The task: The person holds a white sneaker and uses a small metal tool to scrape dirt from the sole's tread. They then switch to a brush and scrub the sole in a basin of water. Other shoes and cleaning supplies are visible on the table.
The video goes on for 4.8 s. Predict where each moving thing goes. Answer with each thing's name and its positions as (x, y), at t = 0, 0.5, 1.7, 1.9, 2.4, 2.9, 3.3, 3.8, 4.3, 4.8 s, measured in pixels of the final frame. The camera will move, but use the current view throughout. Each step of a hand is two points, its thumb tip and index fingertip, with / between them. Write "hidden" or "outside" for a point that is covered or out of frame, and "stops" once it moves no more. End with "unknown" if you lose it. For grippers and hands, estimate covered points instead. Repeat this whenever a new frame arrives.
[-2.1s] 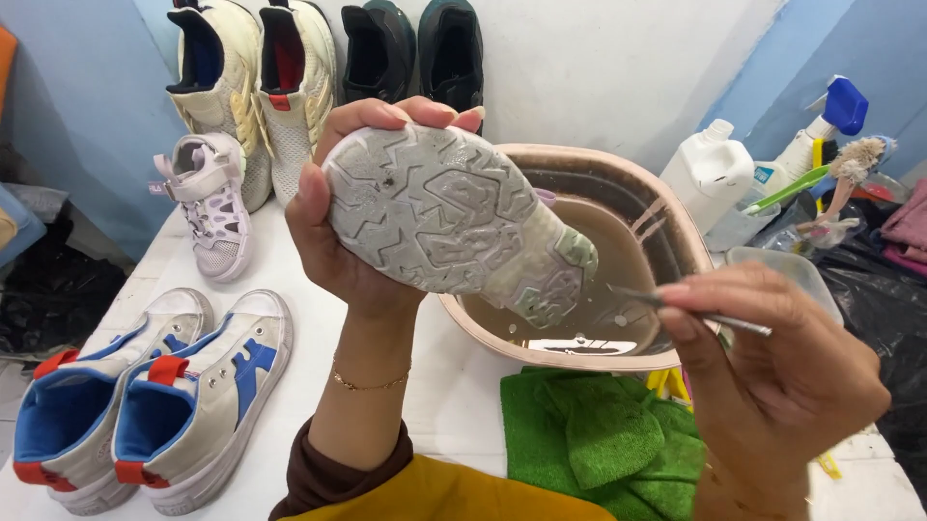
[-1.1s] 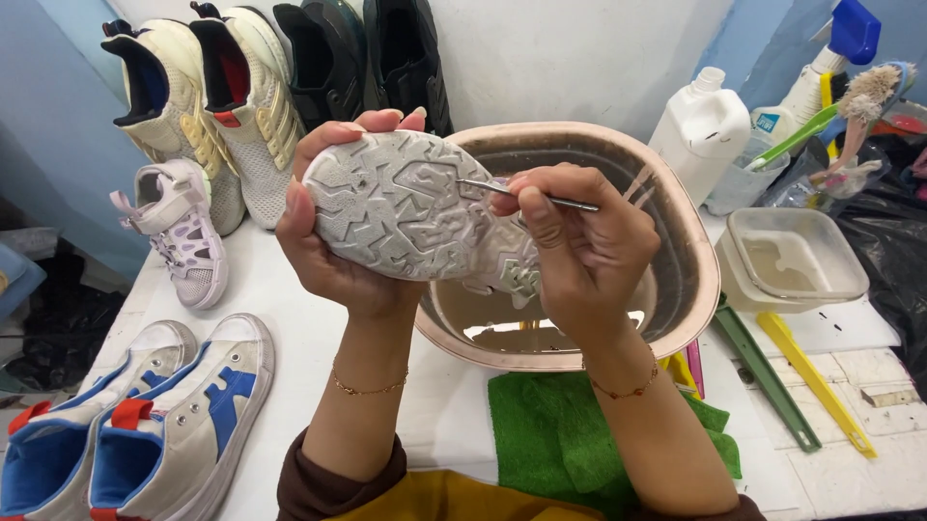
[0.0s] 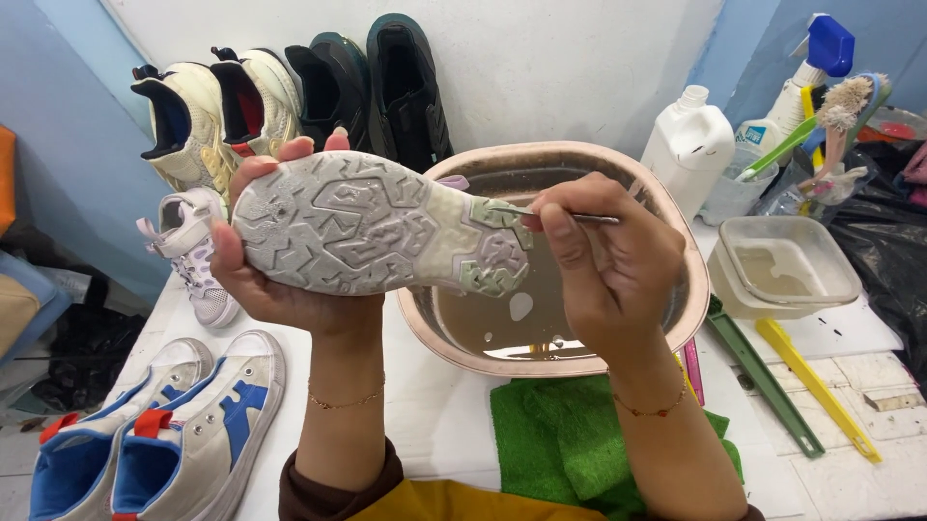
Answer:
small white and lilac sneaker: (380, 227) (386, 256) (399, 271) (402, 272) (416, 255) (417, 261) (423, 258) (419, 260) (407, 254) (385, 279)
small metal scraping tool: (553, 214) (527, 243) (524, 277) (521, 275) (511, 260) (522, 249) (511, 255) (508, 260) (530, 251) (540, 307)
left hand: (218, 228)/(270, 176) (246, 256)/(311, 195) (249, 250)/(322, 197) (249, 232)/(326, 188) (296, 204)/(360, 169) (297, 211)/(366, 176) (311, 201)/(375, 169) (301, 208)/(366, 172) (268, 222)/(333, 175) (212, 287)/(279, 222)
right hand: (554, 210)/(541, 214) (527, 242)/(512, 243) (527, 279)/(506, 279) (528, 280)/(503, 279) (493, 263)/(486, 261) (513, 247)/(511, 252) (500, 256)/(500, 255) (498, 262)/(499, 262) (514, 249)/(511, 251) (531, 304)/(536, 297)

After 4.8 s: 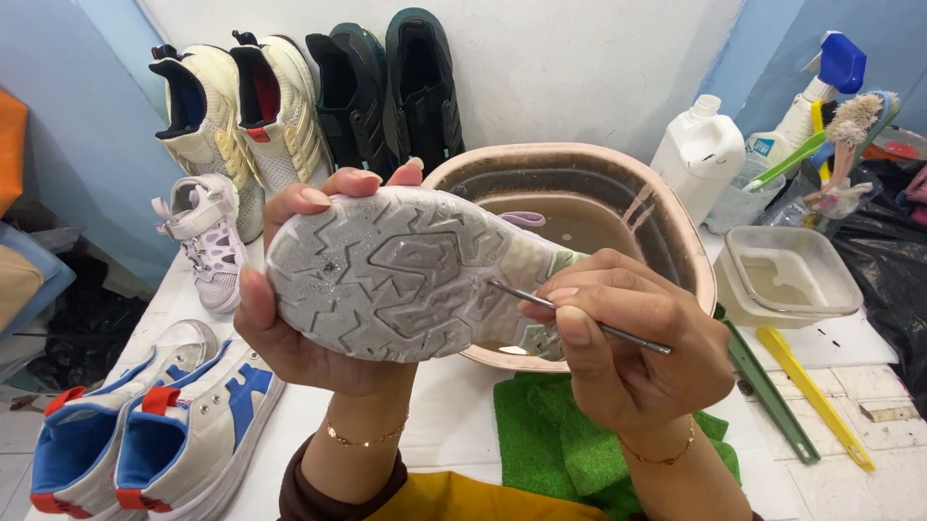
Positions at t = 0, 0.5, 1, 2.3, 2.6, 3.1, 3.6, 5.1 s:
small white and lilac sneaker: (420, 278) (414, 288) (401, 291) (436, 314) (428, 313) (403, 294) (364, 274) (380, 224)
small metal scraping tool: (577, 314) (581, 268) (572, 338) (629, 360) (602, 355) (639, 320) (647, 225) (546, 243)
left hand: (248, 278)/(320, 215) (252, 292)/(322, 228) (233, 304)/(305, 238) (269, 290)/(355, 245) (254, 295)/(333, 247) (199, 294)/(270, 238) (129, 290)/(161, 229) (203, 246)/(242, 182)
right hand: (569, 310)/(571, 303) (575, 259)/(570, 264) (568, 350)/(560, 329) (614, 365)/(599, 342) (592, 361)/(574, 341) (629, 326)/(624, 308) (682, 201)/(658, 223) (544, 255)/(533, 254)

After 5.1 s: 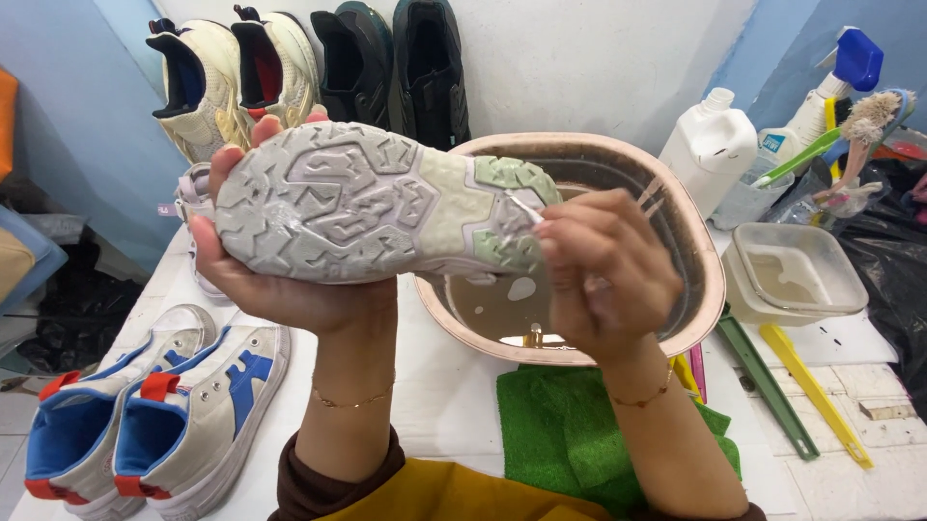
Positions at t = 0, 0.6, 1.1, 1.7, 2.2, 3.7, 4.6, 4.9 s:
small white and lilac sneaker: (384, 207) (380, 206) (383, 195) (332, 187) (408, 245) (398, 262) (414, 238) (414, 240)
small metal scraping tool: (558, 232) (577, 237) (668, 174) (563, 232) (577, 267) (453, 336) (435, 299) (433, 299)
left hand: (195, 223)/(238, 156) (187, 226)/(225, 158) (200, 205)/(219, 150) (145, 233)/(155, 173) (208, 243)/(344, 175) (267, 223)/(368, 187) (282, 191)/(364, 162) (282, 192)/(363, 163)
right hand: (555, 243)/(543, 242) (576, 233)/(563, 229) (689, 164)/(669, 175) (567, 244)/(558, 230) (592, 289)/(572, 253) (490, 396)/(472, 361) (470, 351)/(446, 325) (470, 351)/(447, 325)

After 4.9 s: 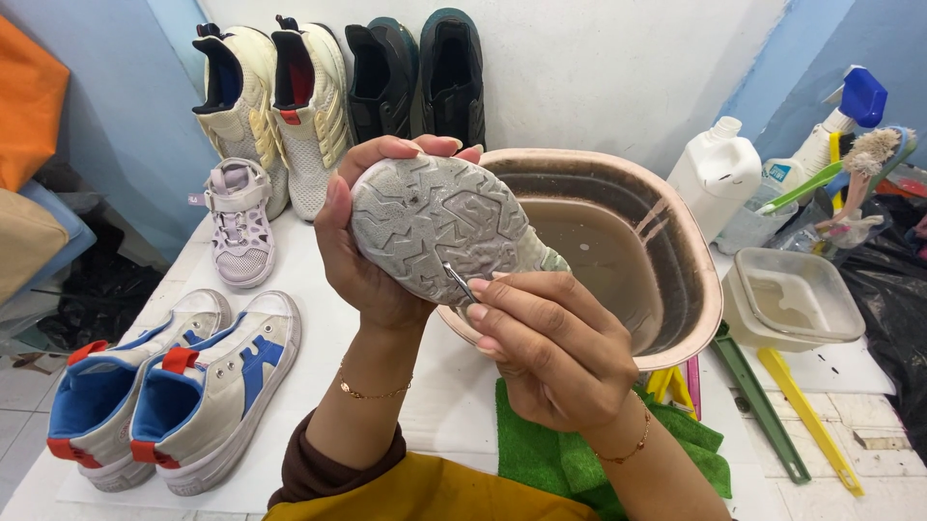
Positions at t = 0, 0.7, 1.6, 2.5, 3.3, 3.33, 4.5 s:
small white and lilac sneaker: (449, 234) (449, 227) (469, 244) (431, 238) (422, 238) (422, 237) (425, 246)
small metal scraping tool: (465, 288) (472, 295) (478, 290) (500, 302) (442, 354) (421, 367) (510, 322)
left hand: (336, 182)/(410, 161) (331, 171)/(406, 151) (354, 190)/(426, 171) (298, 183)/(380, 159) (284, 204)/(365, 166) (281, 205)/(361, 167) (304, 235)/(389, 192)
right hand: (498, 337)/(475, 314) (487, 333)/(474, 311) (485, 347)/(479, 314) (536, 341)/(517, 329) (476, 407)/(462, 398) (450, 407)/(446, 392) (543, 350)/(520, 333)

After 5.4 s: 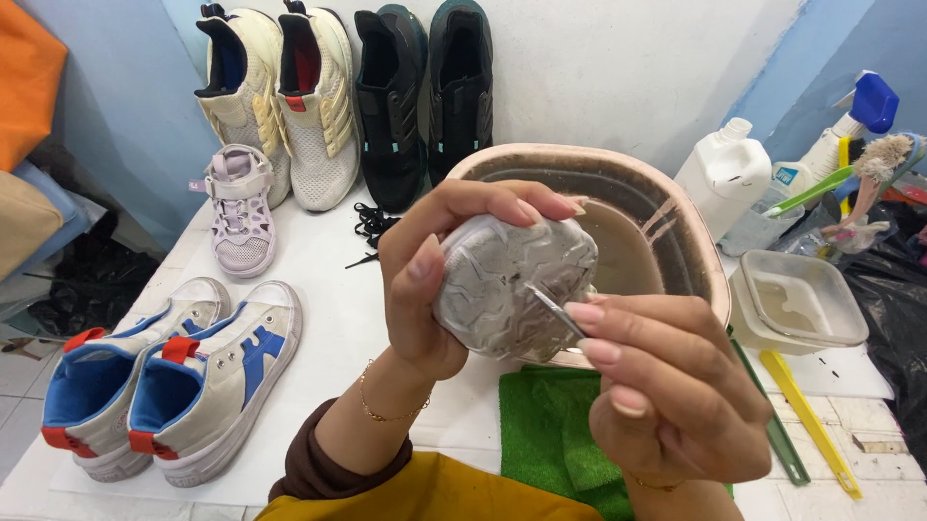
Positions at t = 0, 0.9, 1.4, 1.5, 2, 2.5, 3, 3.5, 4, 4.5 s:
small white and lilac sneaker: (514, 285) (515, 293) (509, 282) (506, 281) (512, 291) (526, 286) (507, 273) (500, 254) (516, 275) (471, 254)
small metal scraping tool: (568, 320) (518, 323) (513, 292) (512, 292) (545, 289) (584, 295) (540, 307) (615, 326) (546, 300) (570, 302)
left hand: (433, 245)/(524, 225) (408, 253)/(504, 231) (412, 228)/(503, 214) (410, 225)/(504, 212) (427, 216)/(519, 201) (454, 216)/(538, 205) (438, 254)/(517, 217) (430, 243)/(495, 206) (445, 238)/(521, 218) (372, 245)/(452, 204)
right hand: (629, 396)/(604, 351) (512, 399)/(522, 367) (520, 369)/(522, 337) (516, 365)/(521, 336) (593, 340)/(566, 311) (628, 349)/(604, 325) (582, 361)/(555, 333) (606, 308)/(579, 313) (586, 340)/(555, 314) (608, 336)/(582, 313)

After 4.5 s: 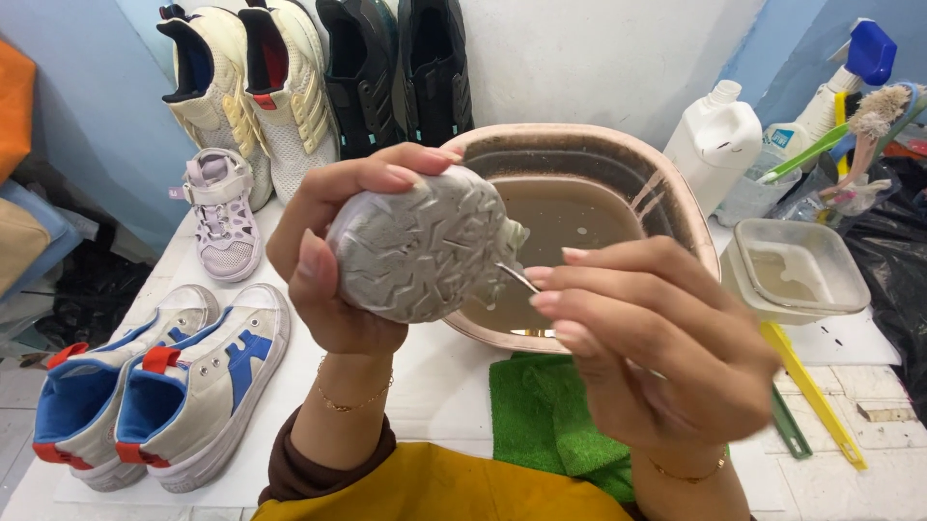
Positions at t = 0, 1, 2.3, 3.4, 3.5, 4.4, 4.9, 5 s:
small white and lilac sneaker: (426, 243) (469, 257) (487, 293) (488, 278) (486, 286) (461, 274) (415, 240) (424, 240)
small metal scraping tool: (533, 288) (596, 343) (528, 309) (510, 263) (517, 241) (556, 274) (510, 297) (484, 319)
left hand: (313, 239)/(405, 191) (424, 295)/(496, 226) (414, 217)/(514, 223) (421, 183)/(514, 185) (428, 195)/(521, 199) (350, 176)/(456, 165) (284, 178)/(351, 144) (289, 184)/(358, 149)
right hand: (571, 323)/(549, 299) (600, 336)/(566, 323) (576, 392)/(556, 346) (543, 335)/(524, 304) (534, 308)/(520, 275) (617, 332)/(590, 303) (553, 341)/(539, 319) (527, 361)/(510, 330)

